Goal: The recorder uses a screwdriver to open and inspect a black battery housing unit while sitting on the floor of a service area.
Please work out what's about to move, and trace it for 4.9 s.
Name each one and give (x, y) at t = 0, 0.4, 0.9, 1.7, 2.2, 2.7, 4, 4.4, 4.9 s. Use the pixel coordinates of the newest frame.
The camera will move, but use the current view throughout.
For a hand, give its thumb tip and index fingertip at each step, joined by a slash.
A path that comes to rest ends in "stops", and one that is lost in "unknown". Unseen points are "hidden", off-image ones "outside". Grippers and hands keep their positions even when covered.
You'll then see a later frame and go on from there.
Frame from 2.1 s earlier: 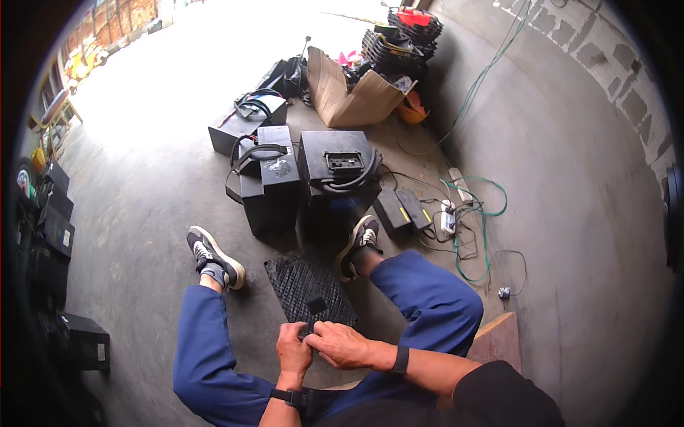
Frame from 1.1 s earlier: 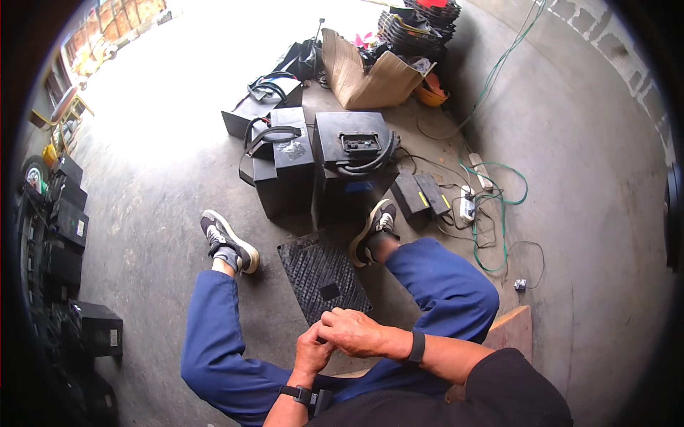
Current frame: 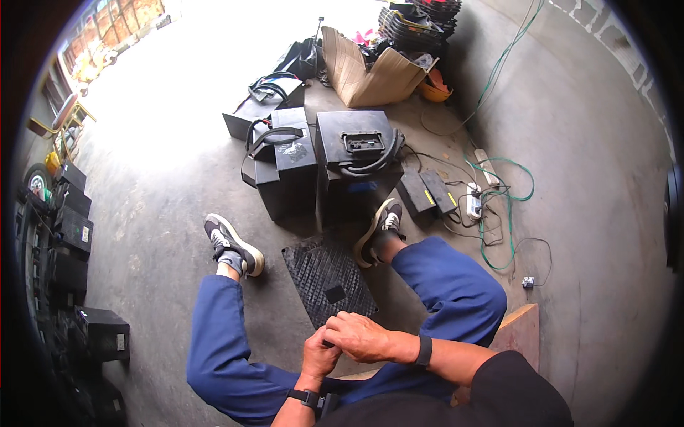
left hand: (349, 342)/(340, 329) (350, 344)/(340, 330) (350, 343)/(341, 328) (349, 342)/(341, 330) (347, 341)/(340, 330) (342, 341)/(339, 332) (338, 338)/(334, 333) stops

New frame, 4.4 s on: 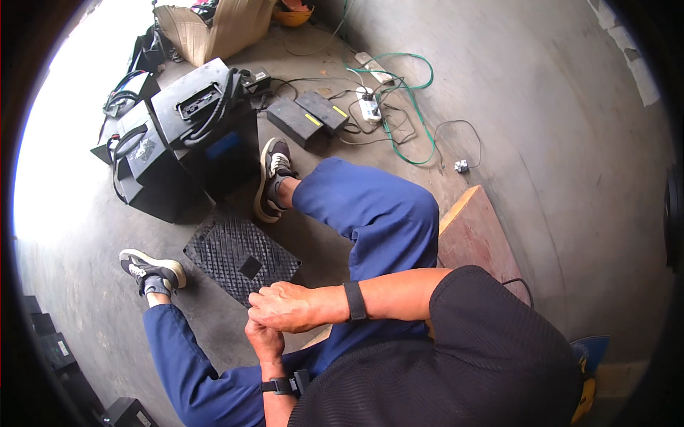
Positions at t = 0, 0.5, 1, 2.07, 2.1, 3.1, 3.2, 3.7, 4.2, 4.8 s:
left hand: (274, 309)/(272, 307) (273, 309)/(270, 307) (274, 311)/(269, 305) (274, 311)/(270, 309) (275, 311)/(271, 309) (277, 312)/(271, 308) (276, 312)/(270, 306) (248, 310)/(257, 309) (247, 307)/(257, 301) (249, 309)/(260, 303)
right hand: (270, 322)/(268, 316) (269, 332)/(264, 324) (269, 326)/(263, 321) (274, 329)/(266, 325) (274, 331)/(267, 326) (272, 327)/(265, 321) (271, 326)/(265, 321) (274, 332)/(261, 321) (270, 327)/(257, 322) (266, 329)/(258, 328)

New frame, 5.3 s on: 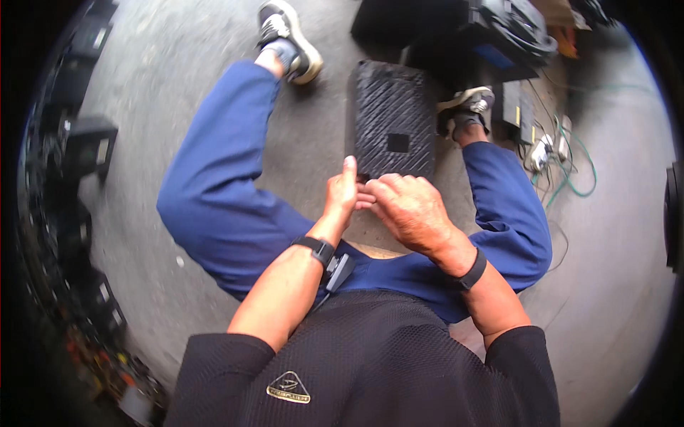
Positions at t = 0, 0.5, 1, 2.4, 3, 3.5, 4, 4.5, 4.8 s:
gray and black screwdriver with red cap: (367, 181) (381, 194) (391, 197) (379, 192) (376, 190) (382, 192) (393, 188) (400, 191) (400, 193)
left hand: (347, 154)/(364, 179) (353, 154)/(370, 180) (355, 154)/(370, 179) (354, 155)/(369, 180) (359, 153)/(372, 183) (365, 155)/(377, 186) (374, 173)/(370, 178) (393, 195)/(395, 180) (399, 194)/(400, 181)
right hand: (374, 212)/(374, 191) (387, 207)/(384, 190) (401, 214)/(400, 195) (387, 209)/(383, 190) (391, 204)/(379, 185) (399, 202)/(387, 180) (401, 197)/(382, 178) (408, 205)/(398, 182) (406, 205)/(397, 187)

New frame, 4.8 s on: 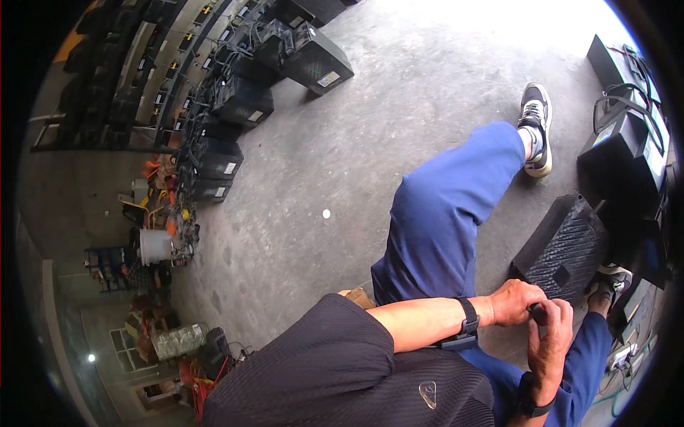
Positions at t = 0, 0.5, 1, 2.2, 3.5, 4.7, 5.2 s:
gray and black screwdriver with red cap: (538, 313) (540, 313) (537, 313) (535, 314) (524, 309) (536, 311) (534, 311)

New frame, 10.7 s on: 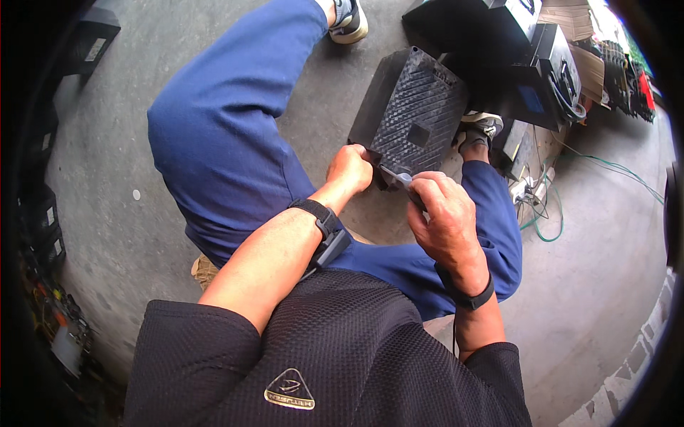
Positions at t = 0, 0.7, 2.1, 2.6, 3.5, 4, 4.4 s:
gray and black screwdriver with red cap: (405, 183) (418, 189) (390, 176) (396, 184) stops
left hand: (361, 166)/(367, 162) (361, 164)/(366, 159) (379, 164)/(383, 158) (388, 188)/(401, 172) (397, 188)/(411, 174) (391, 195)/(406, 174) (399, 196)/(406, 169)
right hand: (418, 201)/(415, 188) (430, 210)/(432, 196) (402, 189)/(401, 175) (402, 192)/(406, 173) (399, 198)/(406, 178) (407, 198)/(409, 184) (398, 199)/(408, 182)

